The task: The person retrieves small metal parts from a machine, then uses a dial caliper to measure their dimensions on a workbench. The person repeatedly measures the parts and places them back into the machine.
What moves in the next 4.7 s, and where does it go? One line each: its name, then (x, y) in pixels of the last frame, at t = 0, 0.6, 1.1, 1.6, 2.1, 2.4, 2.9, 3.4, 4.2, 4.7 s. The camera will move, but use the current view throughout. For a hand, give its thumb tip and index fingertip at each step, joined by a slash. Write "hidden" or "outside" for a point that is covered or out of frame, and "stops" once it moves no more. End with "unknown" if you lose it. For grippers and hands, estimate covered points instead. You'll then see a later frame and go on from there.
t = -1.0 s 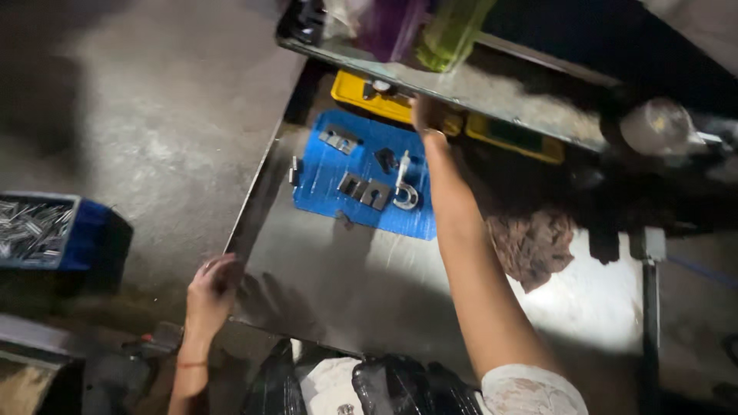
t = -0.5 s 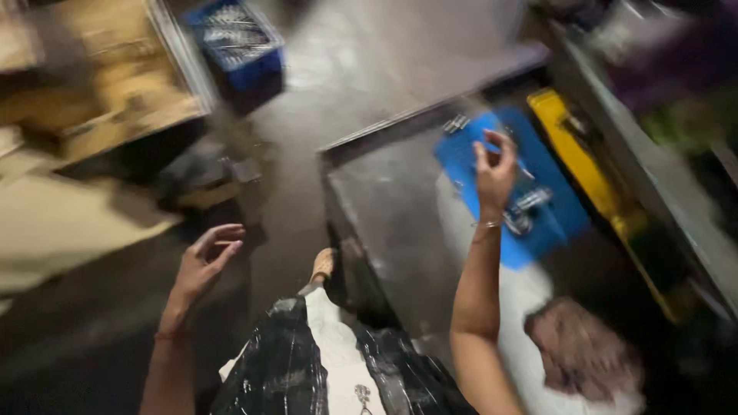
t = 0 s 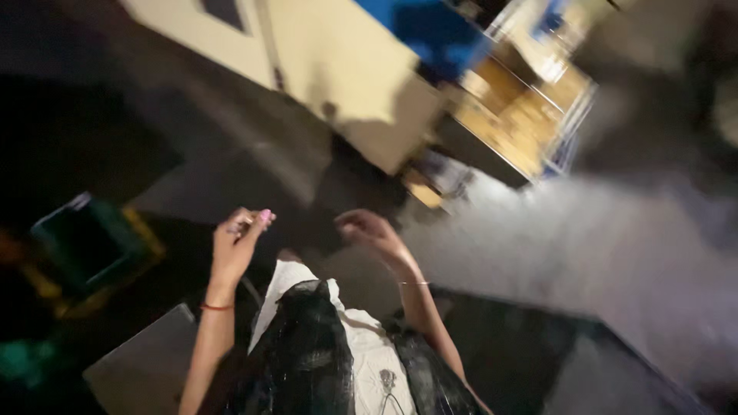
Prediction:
left hand: (270, 205)/(271, 218) outside outside outside outside outside outside outside outside outside/(105, 4)
right hand: (343, 226)/(337, 217) (259, 133)/(269, 134) (104, 25)/(113, 28) outside outside outside outside outside outside outside

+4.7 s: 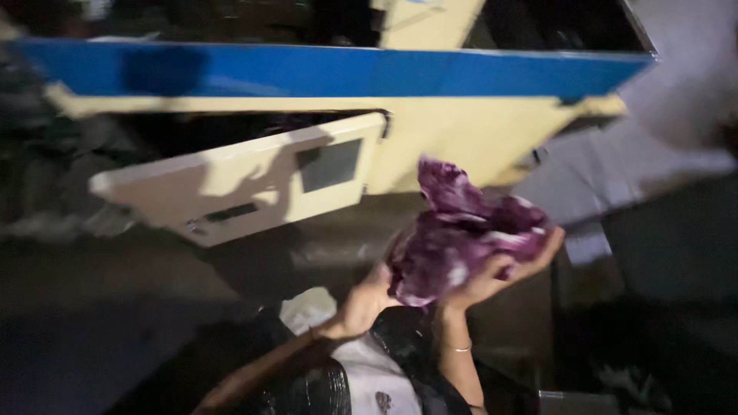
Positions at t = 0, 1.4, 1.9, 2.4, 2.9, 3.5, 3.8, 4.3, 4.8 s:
purple patterned rag: (459, 239) (737, 167) (734, 148) hidden hidden hidden hidden hidden hidden
left hand: (384, 269)/(404, 248) (689, 145)/(714, 177) outside (654, 41)/(640, 34) (659, 44)/(651, 32) (625, 45)/(630, 7) (623, 41)/(631, 16) (628, 38)/(635, 20) (633, 45)/(640, 15)
right hand: (500, 256)/(547, 224) (710, 155)/outside (736, 137)/(736, 139) outside (668, 37)/(649, 34) (621, 32)/(633, 12) (616, 35)/(627, 16) stops

